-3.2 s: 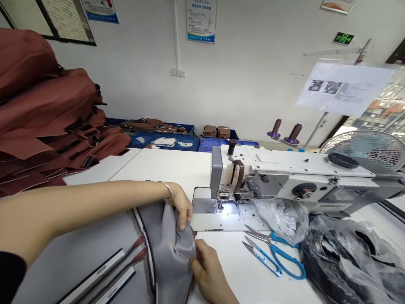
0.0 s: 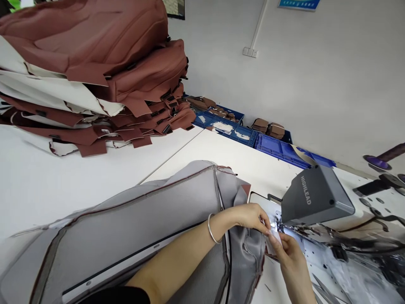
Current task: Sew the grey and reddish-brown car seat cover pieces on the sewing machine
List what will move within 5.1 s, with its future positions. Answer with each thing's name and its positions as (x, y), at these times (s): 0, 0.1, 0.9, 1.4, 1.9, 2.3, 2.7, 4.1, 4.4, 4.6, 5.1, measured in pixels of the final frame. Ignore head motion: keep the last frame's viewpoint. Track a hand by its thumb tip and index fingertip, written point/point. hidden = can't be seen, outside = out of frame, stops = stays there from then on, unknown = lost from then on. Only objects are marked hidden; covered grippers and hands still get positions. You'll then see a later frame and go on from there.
grey and reddish-brown seat cover: (146, 236) (145, 236) (146, 238) (146, 237) (146, 238) (147, 237) (153, 235) (196, 221) (196, 222) (193, 223) (191, 222)
short white strip: (275, 235) (276, 237) (265, 244) (265, 246) (265, 248) (266, 248) hidden hidden hidden hidden hidden
left hand: (269, 236)/(270, 233) (267, 232)/(270, 230) (261, 224)/(261, 227) (260, 235)/(263, 227) (261, 237)/(263, 228) (262, 233)/(268, 228) (264, 235)/(265, 233) unknown
right hand: (270, 235)/(271, 236) (267, 232)/(268, 243) (264, 236)/(266, 237) (267, 235)/(269, 234) (266, 232)/(269, 239) (263, 234)/(263, 240) (272, 263)/(263, 244) (289, 251)/(279, 240) (292, 252)/(281, 240) (291, 252)/(281, 240) (299, 248)/(293, 239)

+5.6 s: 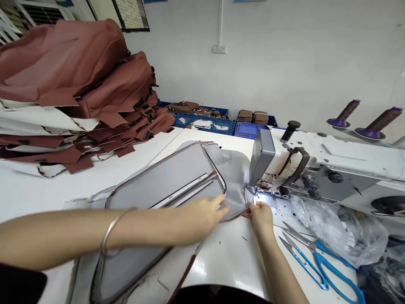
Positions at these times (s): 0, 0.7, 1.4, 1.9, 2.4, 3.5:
grey and reddish-brown seat cover: (165, 201) (176, 218) (179, 215) (185, 204) (182, 204) (198, 184)
left hand: (207, 225)/(229, 214) (254, 225)/(252, 226) (252, 215)/(249, 216) (250, 207)/(251, 208) (251, 207)/(254, 203) (251, 200)/(249, 199)
right hand: (247, 198)/(249, 205) (257, 209)/(258, 215) (256, 208)/(254, 212) (260, 204)/(259, 206) (255, 207)/(253, 209) (255, 216)/(250, 210)

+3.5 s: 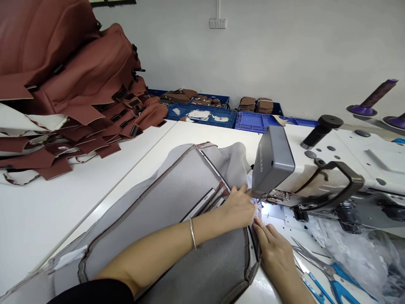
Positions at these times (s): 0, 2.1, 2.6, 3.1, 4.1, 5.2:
grey and reddish-brown seat cover: (177, 218) (278, 238) (278, 238) (278, 238) (203, 235) (195, 235)
long grey strip with black edge: hidden hidden hidden (272, 279) (255, 273) (258, 275)

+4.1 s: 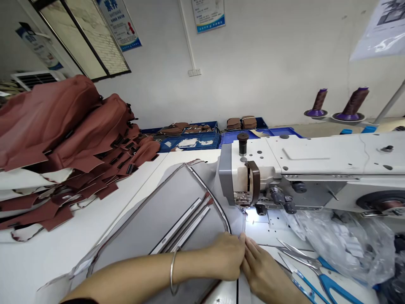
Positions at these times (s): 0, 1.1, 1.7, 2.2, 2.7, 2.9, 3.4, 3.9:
grey and reddish-brown seat cover: (168, 236) (164, 240) (160, 247) (169, 238) (164, 251) (170, 242) (172, 246) (181, 234)
long grey strip with black edge: (243, 283) (246, 285) (245, 303) (252, 290) outside outside outside (249, 302)
left hand: (236, 267)/(245, 240) (244, 235)/(245, 238) (240, 260)/(244, 250) (244, 239)/(246, 241) (239, 268)/(245, 241) (241, 260)/(246, 232) (244, 264)/(246, 238) (243, 256)/(249, 245)
right hand: (244, 263)/(234, 247) (248, 256)/(236, 242) (247, 269)/(234, 254) (247, 250)/(240, 237) (250, 279)/(237, 266) (248, 268)/(237, 255) (248, 280)/(238, 269) (247, 266)/(238, 257)

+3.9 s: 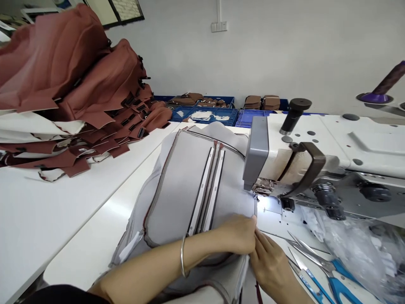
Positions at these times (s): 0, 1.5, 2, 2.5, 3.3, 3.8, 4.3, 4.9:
grey and reddish-brown seat cover: (193, 215) hidden hidden (190, 210) (198, 202) (202, 201) (202, 202) (198, 192)
long grey strip with black edge: (251, 283) hidden hidden hidden (247, 268) (248, 266) (253, 266) (245, 228)

